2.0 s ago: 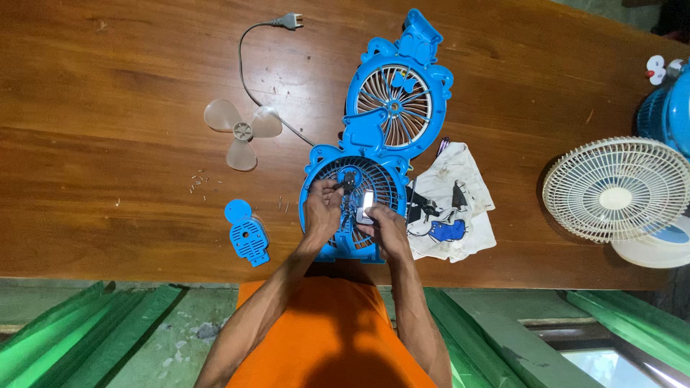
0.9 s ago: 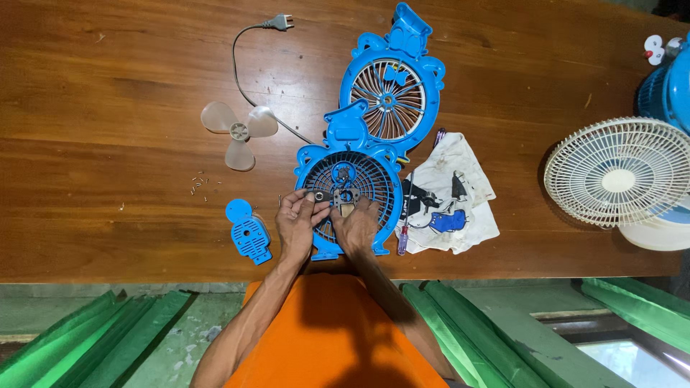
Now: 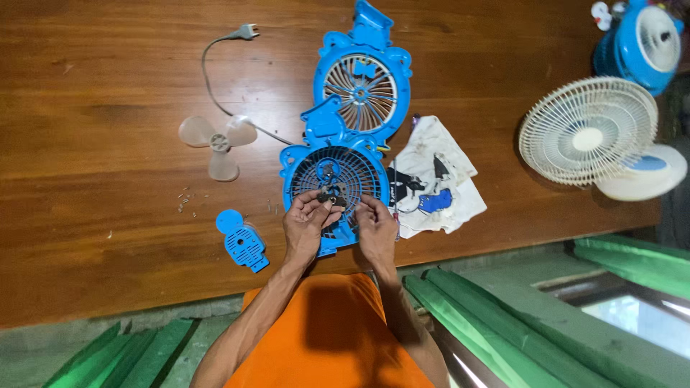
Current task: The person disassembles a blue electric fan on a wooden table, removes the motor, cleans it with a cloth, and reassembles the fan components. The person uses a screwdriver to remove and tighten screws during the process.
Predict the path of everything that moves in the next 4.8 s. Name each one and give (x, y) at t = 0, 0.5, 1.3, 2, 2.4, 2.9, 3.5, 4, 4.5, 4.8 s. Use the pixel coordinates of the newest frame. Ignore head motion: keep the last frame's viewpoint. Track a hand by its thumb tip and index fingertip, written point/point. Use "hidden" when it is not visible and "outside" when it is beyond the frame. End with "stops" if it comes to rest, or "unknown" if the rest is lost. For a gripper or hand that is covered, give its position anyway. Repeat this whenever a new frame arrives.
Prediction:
small dark metal bearing bracket: (331, 200) (371, 204) (423, 193) (432, 173) (430, 177) (428, 171) (425, 175) (417, 179) stops
white printed cloth: (433, 181) (433, 181) (418, 181) (432, 183) (429, 182) (437, 179) (436, 181) (424, 188) (438, 183) (438, 183)
left hand: (328, 205)/(321, 194) (372, 209)/(367, 199) (418, 190)/(417, 181) (437, 176)/(430, 167) (430, 175)/(429, 170) (426, 172)/(428, 167) (422, 175)/(426, 173) (413, 181)/(419, 178) (421, 181)/(425, 176) (414, 181)/(417, 176)
right hand: (360, 207)/(362, 199) (410, 221)/(406, 214) (458, 177)/(460, 176) (447, 173)/(441, 170) (441, 172)/(435, 167) (449, 166)/(446, 160) (450, 168)/(448, 164) (439, 176)/(438, 173) (444, 174)/(441, 168) (440, 176)/(436, 172)

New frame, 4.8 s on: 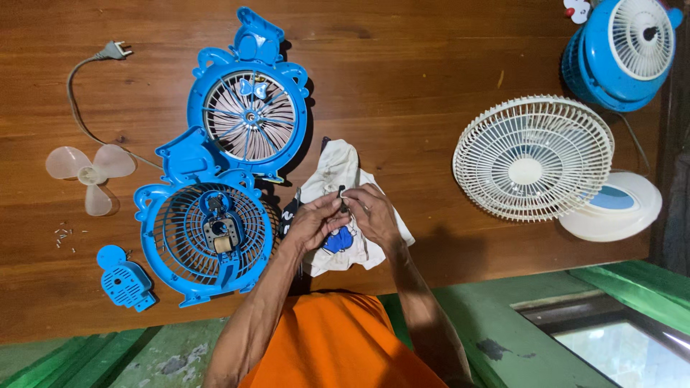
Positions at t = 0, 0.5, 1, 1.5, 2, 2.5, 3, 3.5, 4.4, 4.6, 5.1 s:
left hand: (335, 203)/(342, 196) (334, 204)/(342, 196) (334, 198)/(341, 197) (340, 197)/(342, 196) (336, 196)/(338, 195) (336, 195)/(334, 193) (335, 193)/(333, 188) (335, 197)/(331, 193) (333, 206)/(329, 200) stops
right hand: (349, 201)/(346, 196) (360, 202)/(358, 195) (355, 203)/(353, 196) (354, 205)/(351, 199) (368, 209)/(354, 204) (363, 203)/(358, 200) (342, 198)/(341, 189) (343, 199)/(344, 193) (346, 204)/(347, 194) (360, 191)/(359, 186) (346, 196)/(347, 192)

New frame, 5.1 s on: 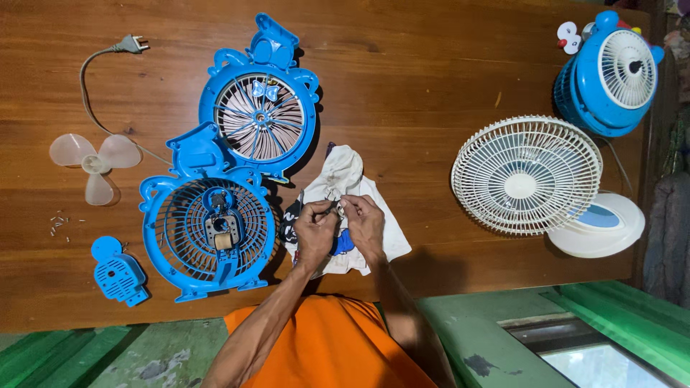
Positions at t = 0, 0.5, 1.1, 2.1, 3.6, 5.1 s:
metal fan motor stator with coil: (222, 231) (222, 231) (222, 231) (222, 231) (222, 231) (238, 237)
small dark metal bearing bracket: (332, 207) (336, 203) (343, 205) (343, 205) (259, 236) (185, 241)
white printed cloth: (345, 213) (343, 215) (342, 215) (344, 215) (361, 215) (361, 215)
left hand: (334, 211)/(330, 206) (332, 210)/(329, 204) (335, 211)/(334, 203) (335, 212)/(338, 207) (258, 246)/(254, 236) (189, 244)/(187, 233)
right hand: (343, 201)/(343, 198) (361, 193)/(358, 192) (366, 196)/(363, 193) (355, 196)/(351, 195) (270, 229)/(267, 220) (254, 228)/(254, 225)

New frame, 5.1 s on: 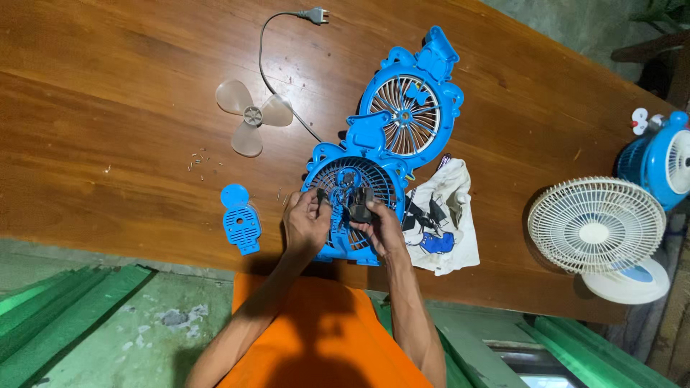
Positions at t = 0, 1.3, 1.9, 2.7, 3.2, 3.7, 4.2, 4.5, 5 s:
small dark metal bearing bracket: (321, 197) (357, 201) stops
left hand: (327, 202)/(323, 190) (359, 199)/(355, 191) (360, 204)/(359, 196) (359, 200)/(358, 197) (359, 200)/(358, 195) (357, 207)/(359, 199) (358, 208)/(358, 201) (357, 206)/(358, 200) (337, 188)/(354, 198)
right hand: (371, 202)/(360, 198) (369, 222)/(368, 193) (371, 223)/(370, 194) (370, 224)/(367, 193) (367, 224)/(366, 192) (365, 227)/(368, 191) stops

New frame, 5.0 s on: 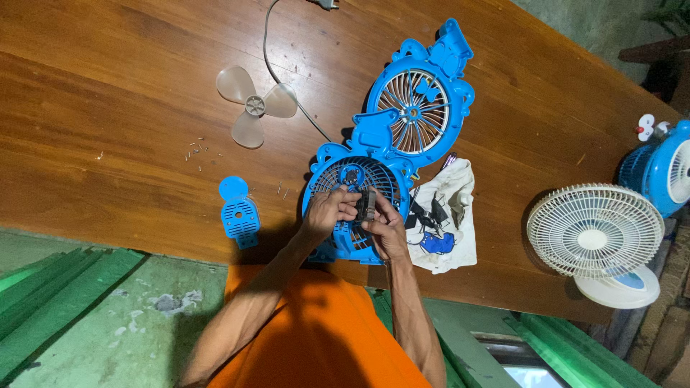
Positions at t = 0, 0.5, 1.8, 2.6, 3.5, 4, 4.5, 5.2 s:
metal rotor with end bracket: hidden hidden hidden (391, 220) (374, 215) (371, 214) (371, 211) (367, 208)
left hand: (341, 185)/(356, 196) (365, 214)/(355, 196) (362, 195)/(363, 194) (354, 194)/(358, 191) (353, 199)/(358, 194) (351, 200)/(354, 193) (354, 213)/(355, 192) (356, 215)/(355, 190)
right hand: (364, 226)/(371, 189) (358, 222)/(367, 188) (429, 219)/(424, 227) (401, 230)/(399, 227) (376, 216)/(383, 221) (374, 216)/(379, 219) (380, 214)/(384, 217) (380, 213)/(378, 218)

